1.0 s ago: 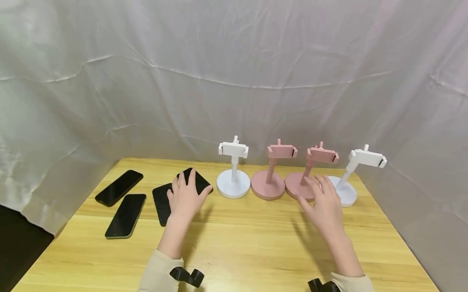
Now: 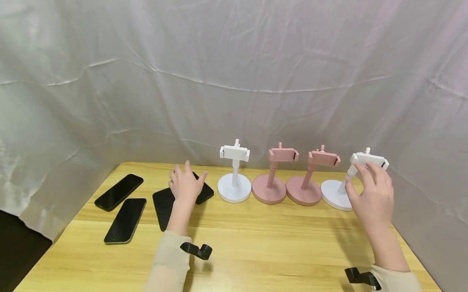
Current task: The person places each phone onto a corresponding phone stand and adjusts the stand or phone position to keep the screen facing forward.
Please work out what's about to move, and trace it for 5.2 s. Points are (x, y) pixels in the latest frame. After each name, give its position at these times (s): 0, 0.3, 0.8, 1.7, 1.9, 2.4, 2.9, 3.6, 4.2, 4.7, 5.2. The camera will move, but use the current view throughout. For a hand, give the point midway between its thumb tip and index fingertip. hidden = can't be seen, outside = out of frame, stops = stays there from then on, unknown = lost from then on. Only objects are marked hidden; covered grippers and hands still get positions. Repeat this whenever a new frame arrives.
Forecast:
left hand: (198, 166) (199, 165) (198, 165) (199, 174) (198, 174) (196, 174) (197, 174) (198, 175) (201, 172) (204, 168) (208, 169)
right hand: (354, 172) (366, 166) (369, 165) (372, 162) stops

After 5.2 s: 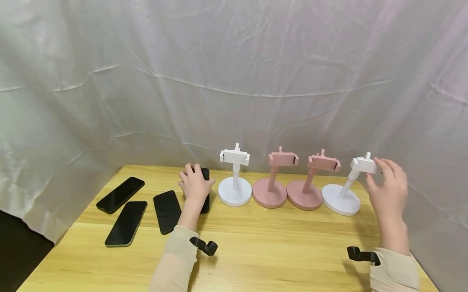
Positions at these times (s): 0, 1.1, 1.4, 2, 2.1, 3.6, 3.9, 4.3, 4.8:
black smartphone: (200, 191) (197, 186) (198, 183) (198, 179) (198, 178) (212, 176) (225, 181) (237, 186) (248, 191)
left hand: (208, 172) (205, 166) (206, 165) (204, 160) (204, 158) (220, 157) (234, 162) (247, 169) (260, 178)

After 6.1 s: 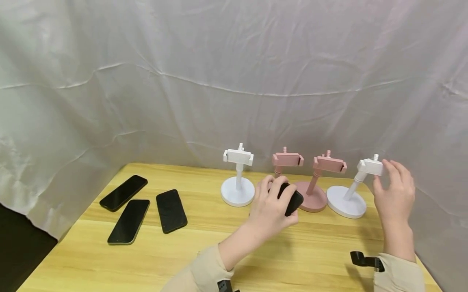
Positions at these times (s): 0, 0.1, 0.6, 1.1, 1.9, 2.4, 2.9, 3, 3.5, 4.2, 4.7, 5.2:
black smartphone: (282, 204) (284, 204) (298, 203) (311, 200) (327, 197) (336, 198) (343, 195) (345, 195) (353, 192) (365, 183) (373, 181) (374, 180)
left hand: (296, 199) (298, 200) (311, 198) (324, 195) (341, 192) (349, 193) (358, 190) (360, 189) (368, 185) (380, 173) (389, 171) (392, 169)
right hand: (383, 168) (383, 168) (382, 168) (388, 169) (393, 171) (394, 171) stops

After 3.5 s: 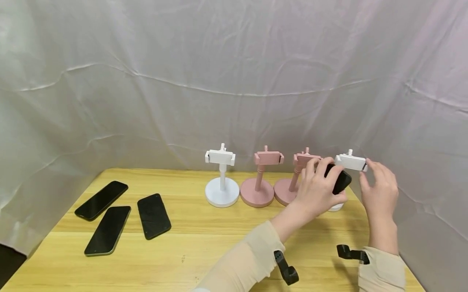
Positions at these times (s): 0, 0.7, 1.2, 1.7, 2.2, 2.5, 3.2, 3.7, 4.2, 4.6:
black smartphone: (330, 186) (340, 177) (347, 175) (349, 174) (353, 173) (354, 172) (358, 169) (357, 167) stops
left hand: (343, 179) (353, 167) (361, 165) (364, 163) (367, 162) (370, 160) (373, 155) (372, 152) (372, 151) (370, 149)

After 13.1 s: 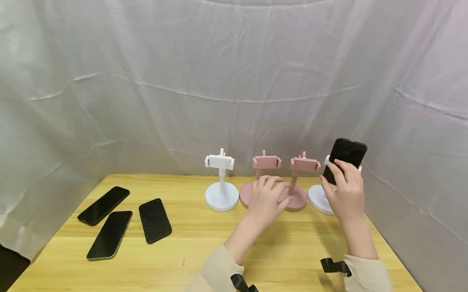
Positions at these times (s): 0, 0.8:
left hand: (292, 191) (266, 194)
right hand: (327, 169) (310, 166)

